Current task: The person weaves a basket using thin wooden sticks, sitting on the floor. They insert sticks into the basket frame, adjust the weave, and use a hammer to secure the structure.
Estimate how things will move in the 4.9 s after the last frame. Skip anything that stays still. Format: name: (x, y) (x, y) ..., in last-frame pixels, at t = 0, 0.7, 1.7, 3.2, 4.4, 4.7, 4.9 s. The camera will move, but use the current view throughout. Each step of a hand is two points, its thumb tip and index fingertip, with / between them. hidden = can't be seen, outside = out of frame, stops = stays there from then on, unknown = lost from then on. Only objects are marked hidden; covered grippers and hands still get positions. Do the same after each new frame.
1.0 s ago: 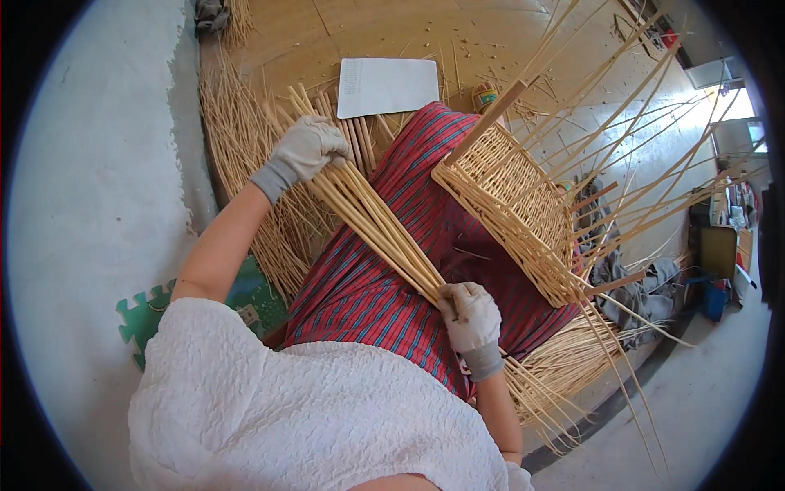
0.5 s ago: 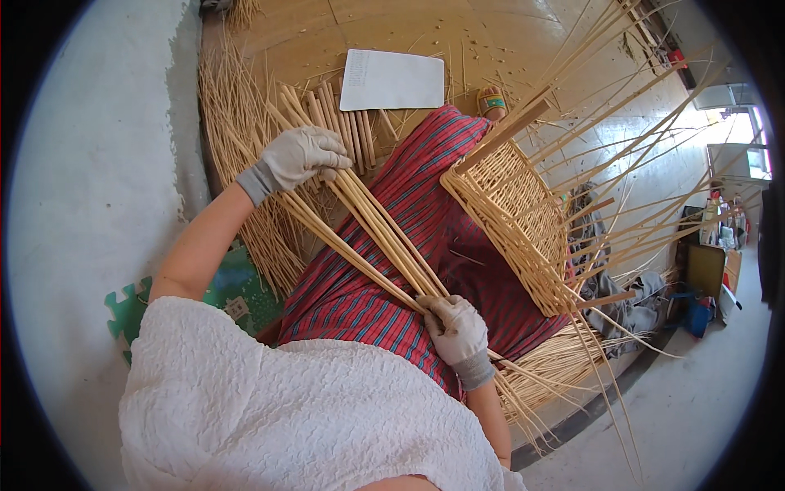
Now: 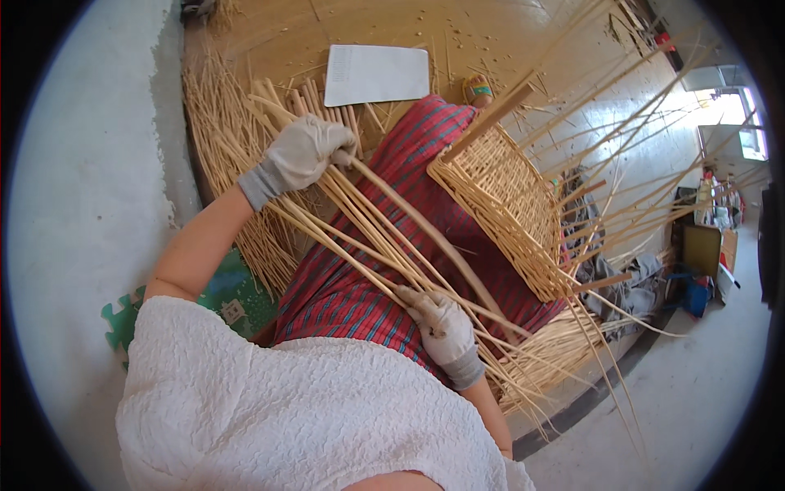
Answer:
woven wicker basket: (500, 206) (500, 206) (511, 197) (505, 192) (498, 186) (501, 194) (502, 191)
bundle of thick willow sticks: (383, 245) (411, 279) stops
single long willow strand: (435, 236) (429, 295) (389, 317) (555, 271) (575, 78) (614, 146) (612, 261)
left hand: (340, 155)/(344, 153) (393, 101)/(389, 64) (423, 153)/(442, 141) (460, 190)/(459, 161) (463, 179)/(454, 161) (478, 181)/(453, 167) (489, 169)/(452, 163)
right hand: (410, 309)/(408, 284) (435, 300)/(402, 251) (372, 262)/(376, 240) (514, 236)/(522, 242) (590, 74)/(582, 71) (590, 156)/(599, 138) (589, 255)/(601, 234)

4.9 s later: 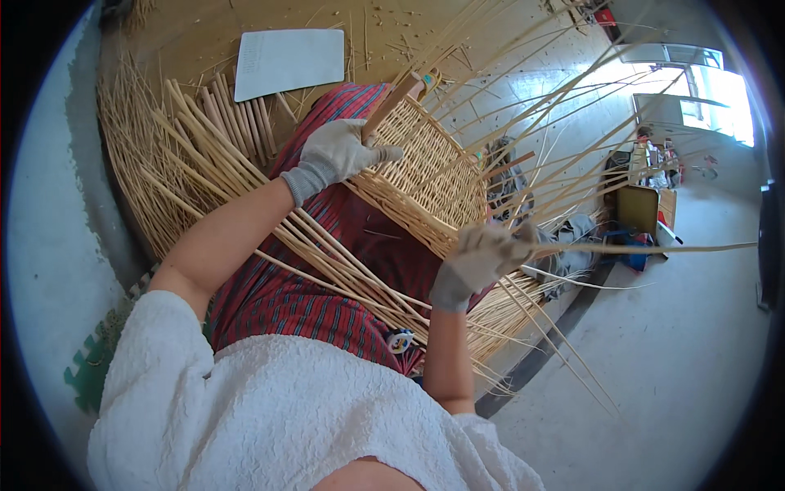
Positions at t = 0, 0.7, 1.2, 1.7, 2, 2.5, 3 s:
woven wicker basket: (421, 176) (420, 176) (437, 189) (452, 192) (441, 189) (440, 201) (432, 197)
left hand: (404, 160)/(365, 154) (417, 197)/(404, 198) (430, 195)/(415, 186) (463, 206)/(461, 197) (462, 219)/(437, 222) (454, 234)/(452, 215) (367, 205)/(406, 193)
right hand: (514, 244)/(527, 221) (495, 201)/(507, 189) (508, 276)/(497, 268) (511, 282)/(521, 284) (538, 194)/(556, 176) (510, 303)/(504, 298) (444, 265)/(472, 227)

